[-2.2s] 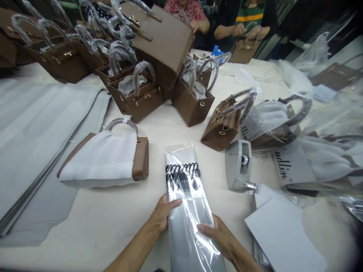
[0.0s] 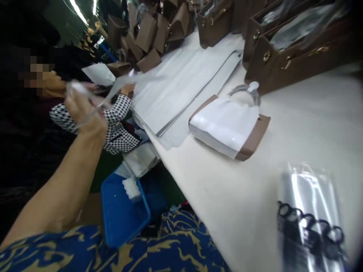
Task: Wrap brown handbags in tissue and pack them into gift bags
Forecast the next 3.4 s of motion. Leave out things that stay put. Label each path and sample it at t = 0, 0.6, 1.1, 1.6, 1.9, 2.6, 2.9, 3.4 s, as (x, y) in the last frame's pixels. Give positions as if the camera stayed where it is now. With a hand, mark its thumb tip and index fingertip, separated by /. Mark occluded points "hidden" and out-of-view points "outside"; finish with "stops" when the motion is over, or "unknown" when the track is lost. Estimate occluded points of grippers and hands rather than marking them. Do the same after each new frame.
stack of clear plastic gift bags with black logo: hidden hidden (276, 230) (266, 221) (269, 220) (294, 236) (283, 226) (285, 224)
thin clear plastic band: (102, 104) (114, 203) hidden hidden hidden hidden hidden hidden
left hand: (79, 84)/(92, 85) (162, 166)/(162, 165) (275, 200)/(268, 190) (264, 189)/(262, 190) (278, 208)/(270, 191) (274, 195)/(266, 180) (267, 190)/(259, 178) (266, 188)/(261, 173)

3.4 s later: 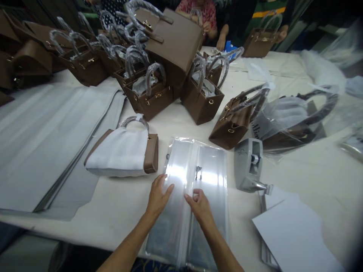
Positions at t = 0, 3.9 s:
stack of clear plastic gift bags with black logo: (190, 200) (171, 197)
brown handbag wrapped in white tissue: (122, 152) (176, 123)
left hand: (173, 186)/(168, 176) (128, 179)/(130, 180)
right hand: (186, 195)/(189, 196) (184, 94)/(192, 93)

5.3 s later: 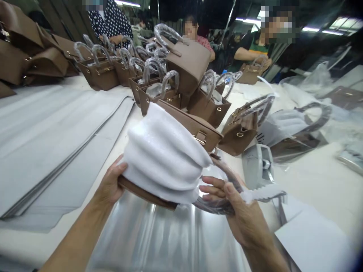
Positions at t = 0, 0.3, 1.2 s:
brown handbag wrapped in white tissue: (167, 157) (186, 132) (186, 124)
left hand: (128, 163)/(130, 153) (130, 136)/(146, 132) unknown
right hand: (228, 182)/(218, 166) (230, 105)/(235, 116) (237, 129)/(244, 106)

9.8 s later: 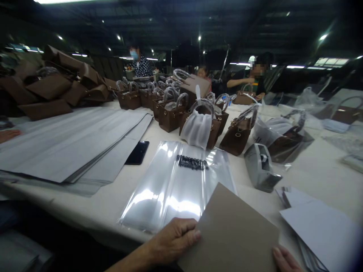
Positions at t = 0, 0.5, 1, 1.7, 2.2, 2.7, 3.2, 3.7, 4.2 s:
brown cardboard sheet: (233, 234) hidden hidden outside outside outside outside outside outside
left hand: (201, 233)/(210, 238) (183, 237)/(188, 213) (184, 212)/(183, 218) (180, 223)/(186, 225) unknown

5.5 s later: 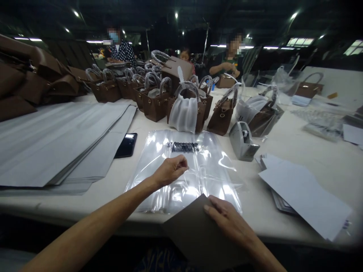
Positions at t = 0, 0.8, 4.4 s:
brown cardboard sheet: (204, 234) (208, 205) hidden
left hand: (187, 168)/(186, 169) (188, 178)/(189, 179) unknown
right hand: (207, 205)/(202, 207) (234, 215)/(239, 217) (262, 182)/(276, 170)

